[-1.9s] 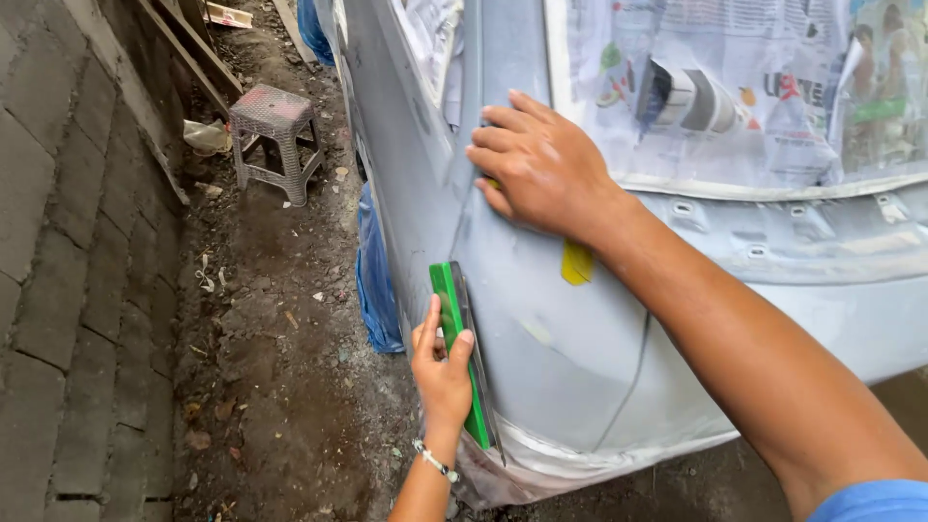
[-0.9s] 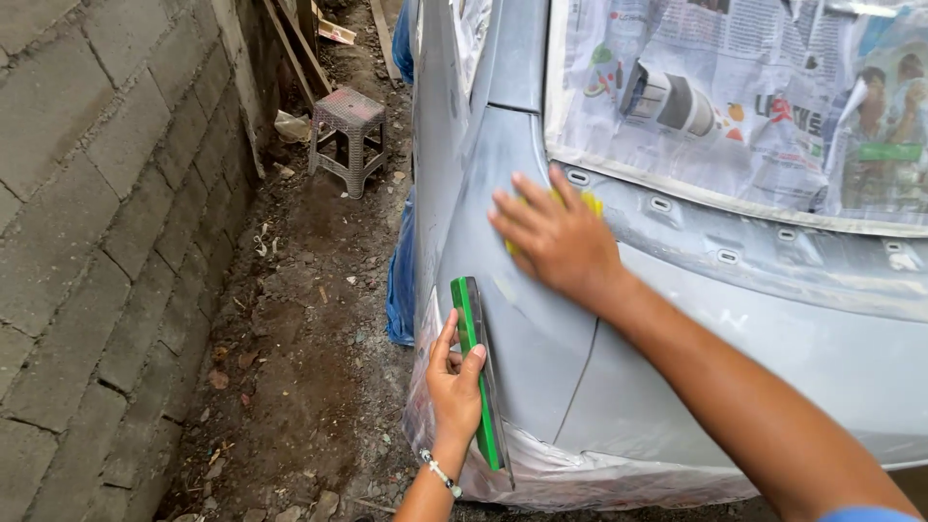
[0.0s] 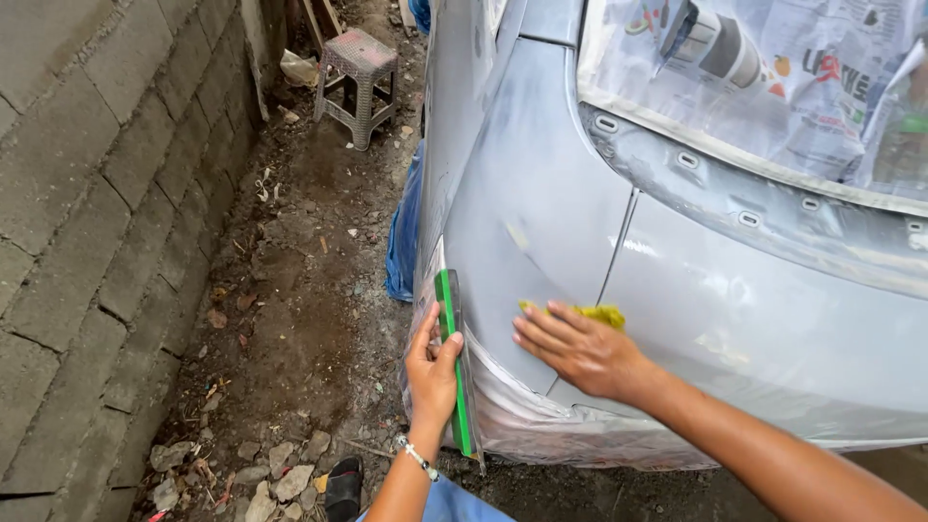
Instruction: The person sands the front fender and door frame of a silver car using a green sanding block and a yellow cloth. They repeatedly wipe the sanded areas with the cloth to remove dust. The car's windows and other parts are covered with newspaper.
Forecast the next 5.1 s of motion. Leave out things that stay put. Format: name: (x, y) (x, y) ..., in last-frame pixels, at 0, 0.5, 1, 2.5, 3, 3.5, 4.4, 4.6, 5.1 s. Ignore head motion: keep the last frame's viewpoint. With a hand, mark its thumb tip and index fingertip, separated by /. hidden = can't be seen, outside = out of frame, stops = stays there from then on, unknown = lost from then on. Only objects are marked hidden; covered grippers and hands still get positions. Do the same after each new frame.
green sanding block: (455, 360) (463, 372) (449, 384) (426, 365) (403, 357) (402, 354) (391, 352) stops
yellow cloth: (583, 318) (543, 221) (506, 221) (498, 206) (507, 185) (484, 210) (487, 272) (487, 278) (469, 274)
left hand: (458, 337)/(438, 304) (468, 346)/(448, 313) (445, 358)/(429, 329) (424, 338)/(418, 313) (401, 331)/(398, 308) (399, 328)/(398, 303) stops
right hand: (556, 351)/(517, 333) (538, 253)/(517, 200) (454, 248)/(461, 231) (499, 239)/(480, 181) (471, 208)/(474, 162) (470, 241)/(468, 197) (453, 275)/(459, 253) (449, 284)/(453, 262) (444, 300)/(443, 266)

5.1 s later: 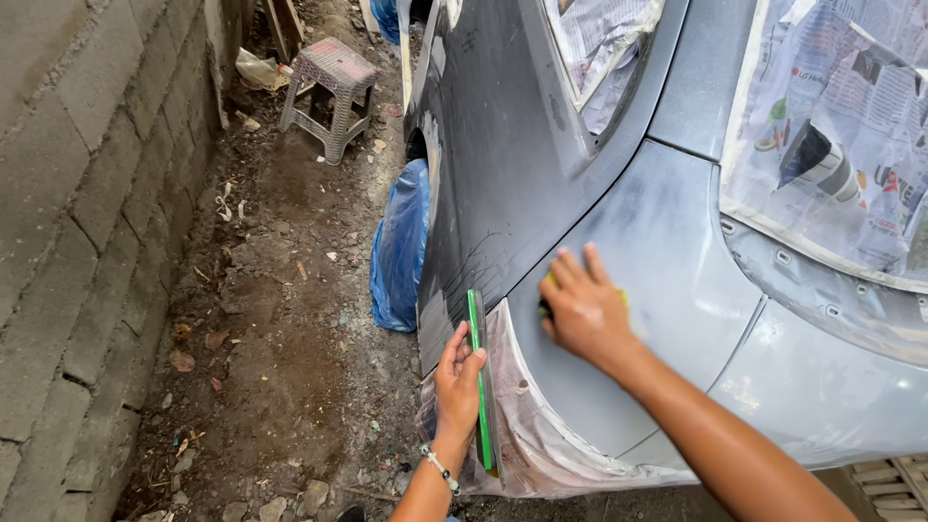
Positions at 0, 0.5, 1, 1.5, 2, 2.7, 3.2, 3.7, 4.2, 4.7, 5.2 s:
green sanding block: (481, 380) (528, 361) (535, 308) (581, 231) (597, 270) (604, 294) (592, 299) (522, 275) (417, 178) (402, 109) (365, 52)
yellow cloth: (577, 294) (628, 262) (634, 253) (640, 235) (680, 237) (565, 265) (561, 313) (488, 267) (385, 163) (352, 102) (338, 27)
left hand: (479, 353)/(466, 325) (535, 337)/(501, 312) (557, 298)/(519, 263) (595, 264)/(570, 214) (602, 273)/(566, 236) (566, 300)/(594, 294) (547, 279)/(578, 279) (476, 234)/(500, 244) (367, 133)/(388, 141) (353, 101)/(370, 89) (350, 20)/(355, 25)
right hand: (549, 322)/(548, 288) (616, 292)/(618, 248) (620, 277)/(625, 237) (628, 267)/(633, 217) (660, 262)/(689, 211) (564, 295)/(571, 252) (588, 340)/(617, 303) (513, 312)/(551, 279) (423, 197)/(445, 173) (405, 118)/(423, 101) (355, 59)/(384, 46)

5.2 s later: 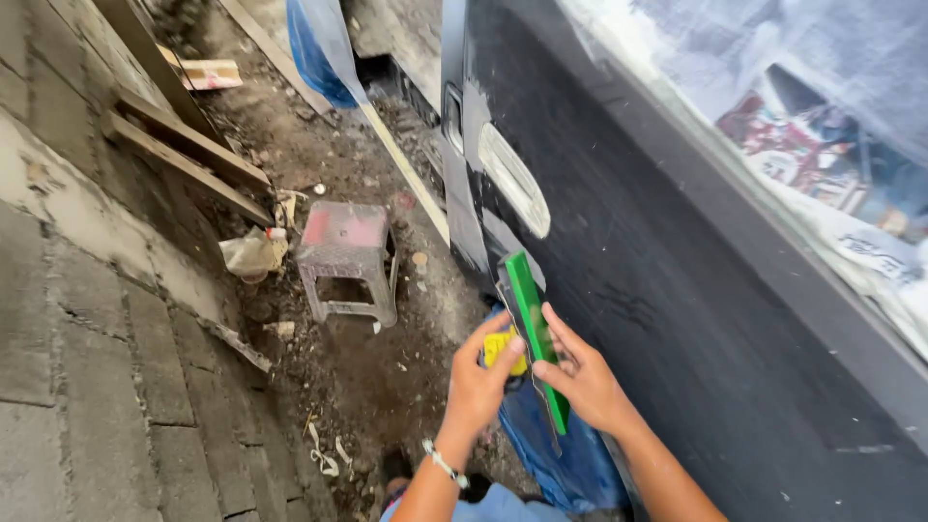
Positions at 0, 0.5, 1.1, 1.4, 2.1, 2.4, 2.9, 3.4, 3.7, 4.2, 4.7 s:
green sanding block: (535, 342) (470, 246) (447, 199) (468, 179) outside outside outside outside outside outside outside
yellow cloth: (502, 355) (437, 243) (415, 188) (439, 163) (410, 15) (398, 35) (378, 19) (361, 10) (356, 20) (355, 25) (360, 34)
left hand: (519, 342)/(512, 325) (445, 228)/(444, 238) (421, 175)/(419, 185) (444, 151)/(448, 154) (425, 39)/outside (410, 54)/outside (387, 28)/outside (371, 10)/outside (365, 18)/outside (364, 23)/outside (368, 32)/(393, 1)
right hand: (536, 371)/(548, 309) (462, 272)/(480, 223) (437, 228)/(454, 181) (453, 195)/(477, 166) (403, 18)/outside outside outside outside outside outside outside

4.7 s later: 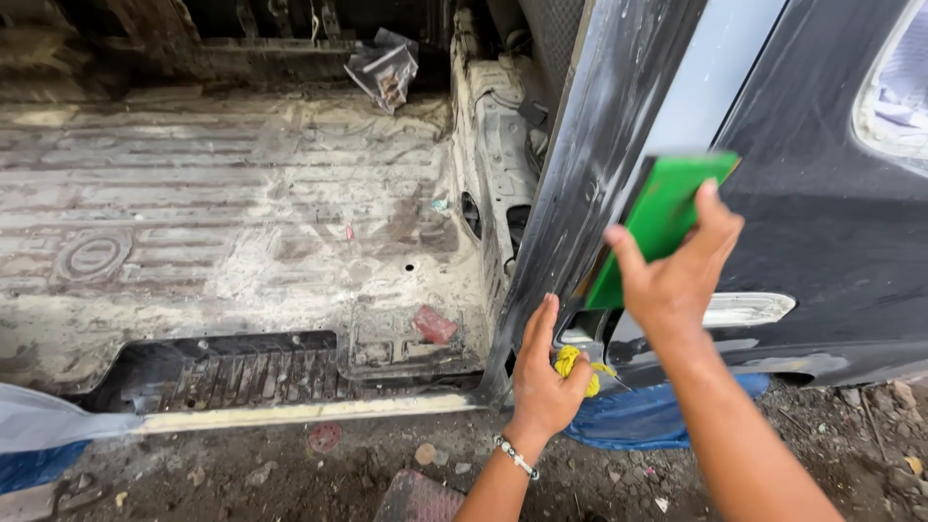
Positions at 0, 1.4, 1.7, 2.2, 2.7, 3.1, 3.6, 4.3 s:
green sanding block: (652, 225) (620, 317) (730, 394) (907, 459) outside outside outside outside
yellow cloth: (577, 370) (601, 387) (701, 415) outside outside outside outside outside
left hand: (581, 356)/(549, 297) (598, 371)/(564, 317) (705, 400)/(693, 336) outside outside outside outside outside
right hand: (607, 233)/(708, 193) (599, 339)/(647, 296) (731, 385)/(717, 327) outside/(907, 409) outside outside outside outside

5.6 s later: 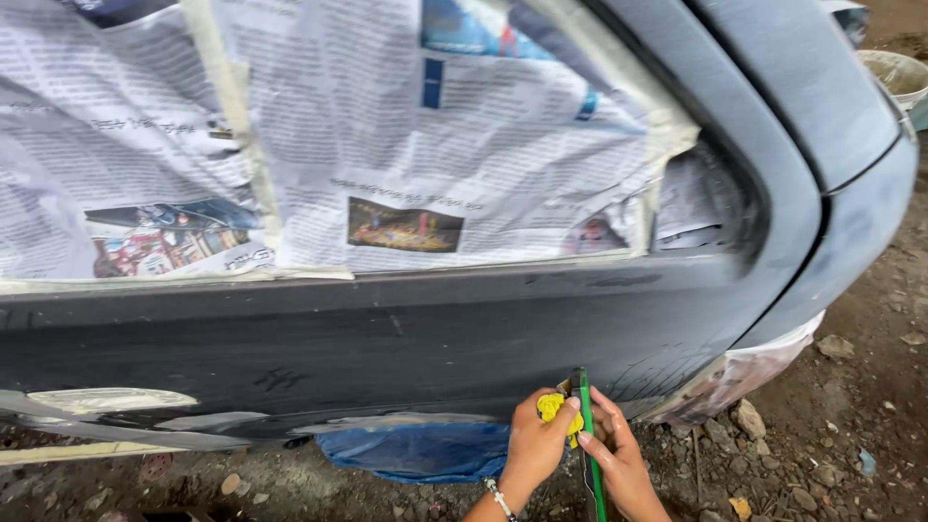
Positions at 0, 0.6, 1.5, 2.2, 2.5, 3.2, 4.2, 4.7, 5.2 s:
green sanding block: (587, 442) (532, 436) (463, 489) outside outside (160, 476) outside outside outside
yellow cloth: (558, 413) (488, 432) outside outside outside (121, 506) outside outside outside
left hand: (575, 401)/(568, 403) (494, 412)/(504, 414) (432, 521)/(401, 450) outside outside (118, 494)/(118, 452) (5, 408)/outside (11, 392)/outside outside
right hand: (582, 435)/(591, 391) (518, 447)/(539, 391) (447, 491)/(447, 431) outside/(217, 495) outside/(155, 491) (132, 467)/(142, 421) outside outside outside

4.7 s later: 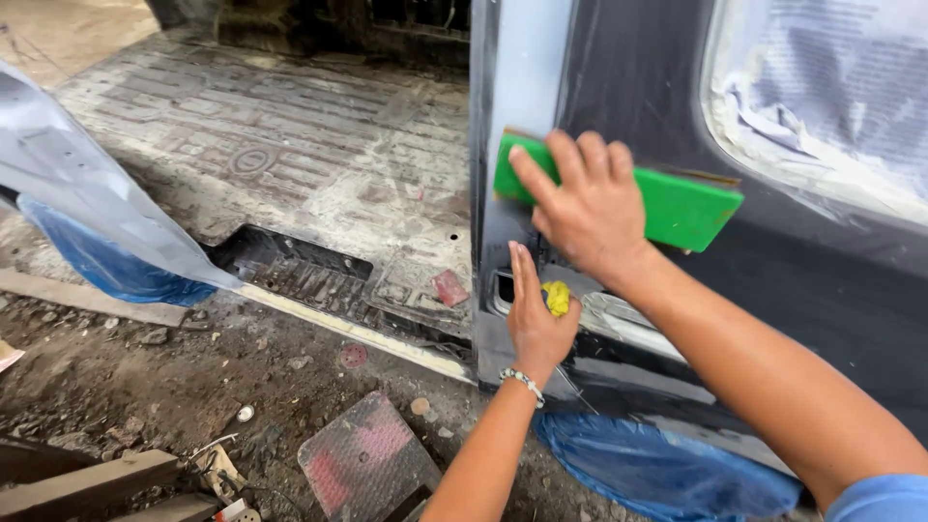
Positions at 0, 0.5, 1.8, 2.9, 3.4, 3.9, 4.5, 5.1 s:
green sanding block: (616, 191) (613, 186) (472, 196) (439, 224) (428, 212) (429, 155) (437, 36) (433, 65)
yellow cloth: (555, 297) (517, 259) (399, 217) (399, 255) (395, 259) (398, 258) (400, 253) (399, 247)
left hand: (573, 296)/(518, 244) (530, 251)/(512, 220) (404, 212)/(414, 172) (403, 245)/(414, 213) (400, 251)/(410, 218) (403, 249)/(413, 218) (404, 243)/(415, 211) (403, 237)/(415, 206)
right hand: (544, 200)/(518, 152) (560, 207)/(550, 144) (456, 206)/(480, 168) (429, 218)/(455, 193) (421, 213)/(436, 177) (421, 157)/(432, 108) (423, 36)/outside (421, 68)/outside

